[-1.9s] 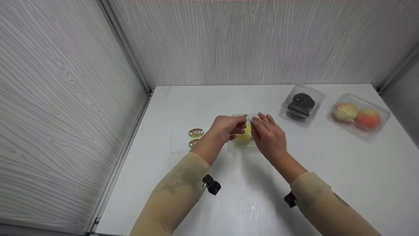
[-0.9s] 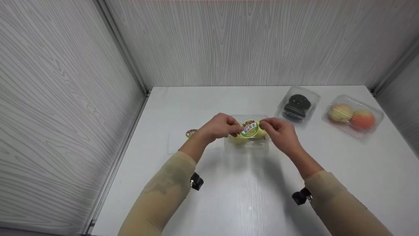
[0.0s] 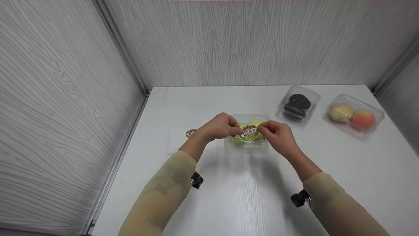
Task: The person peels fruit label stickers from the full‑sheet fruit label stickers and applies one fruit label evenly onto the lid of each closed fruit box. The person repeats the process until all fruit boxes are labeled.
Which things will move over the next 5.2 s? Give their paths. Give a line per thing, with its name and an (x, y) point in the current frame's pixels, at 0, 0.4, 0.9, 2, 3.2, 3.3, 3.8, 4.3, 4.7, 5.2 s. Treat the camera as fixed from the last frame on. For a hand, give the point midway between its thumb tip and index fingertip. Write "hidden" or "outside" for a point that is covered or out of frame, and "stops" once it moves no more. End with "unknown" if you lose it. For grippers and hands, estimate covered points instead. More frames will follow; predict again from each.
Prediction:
oval fruit label sticker: (249, 133) (249, 129) (253, 126) stops
left hand: (238, 131) (239, 125) (241, 120) (240, 114) stops
right hand: (255, 126) (256, 125) (258, 122) stops

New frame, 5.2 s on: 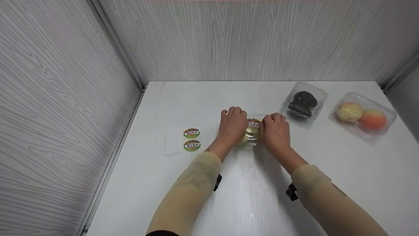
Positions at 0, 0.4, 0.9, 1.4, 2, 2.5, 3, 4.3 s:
right hand: (260, 121) (260, 121) (259, 121) (260, 121) (264, 112) (257, 112) stops

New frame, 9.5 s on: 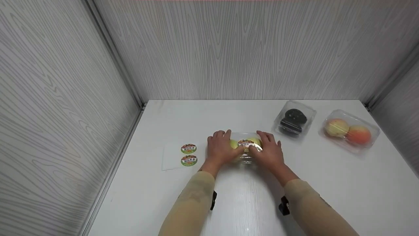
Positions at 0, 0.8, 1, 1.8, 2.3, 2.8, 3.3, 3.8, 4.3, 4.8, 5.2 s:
oval fruit label sticker: (246, 144) (247, 145) (246, 145) (246, 145) (246, 145) (246, 146) (246, 145) (243, 142) (240, 138) (233, 132) (229, 129)
clear box of green pears: (245, 147) (245, 147) (245, 147) (245, 147) (244, 149) (244, 149) (244, 148) (242, 146) (238, 141) (232, 136) (228, 133)
left hand: (233, 135) (233, 133) (234, 131) (232, 147) (232, 153) (233, 156) (232, 155) (230, 150) (225, 145) (219, 140) (215, 136)
right hand: (251, 135) (253, 134) (252, 133) (257, 149) (258, 153) (258, 155) (258, 155) (256, 151) (252, 146) (246, 141) (241, 136)

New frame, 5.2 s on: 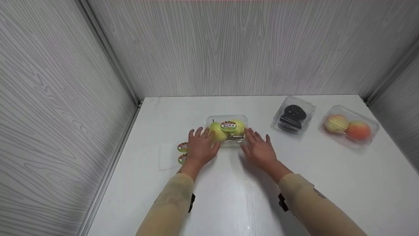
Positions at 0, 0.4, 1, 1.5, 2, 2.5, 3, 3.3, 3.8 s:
oval fruit label sticker: (228, 126) (224, 122) (219, 118) (215, 115) (210, 113) (205, 111) (200, 109) stops
clear box of green pears: (227, 130) (224, 127) (218, 121) (215, 118) (210, 116) (205, 114) (200, 113) stops
left hand: (214, 134) (210, 130) (205, 125) (199, 122) (195, 120) (189, 118) (185, 117) stops
right hand: (240, 133) (237, 130) (231, 125) (227, 121) (223, 119) (217, 117) (212, 116) unknown

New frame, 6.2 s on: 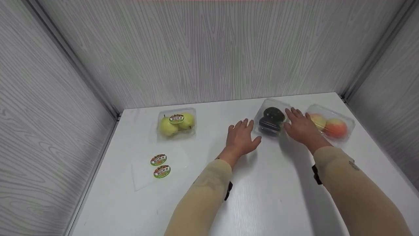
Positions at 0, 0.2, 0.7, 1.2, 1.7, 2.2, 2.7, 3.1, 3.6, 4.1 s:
clear box of dark avocados: (272, 119) (272, 119) (273, 118) (272, 119) (270, 121) (259, 127) (251, 131) (248, 135) (242, 140) (233, 143)
right hand: (282, 113) (284, 112) (286, 113) (285, 114) (282, 118) (272, 124) (264, 130) (260, 135) (254, 141) (245, 145)

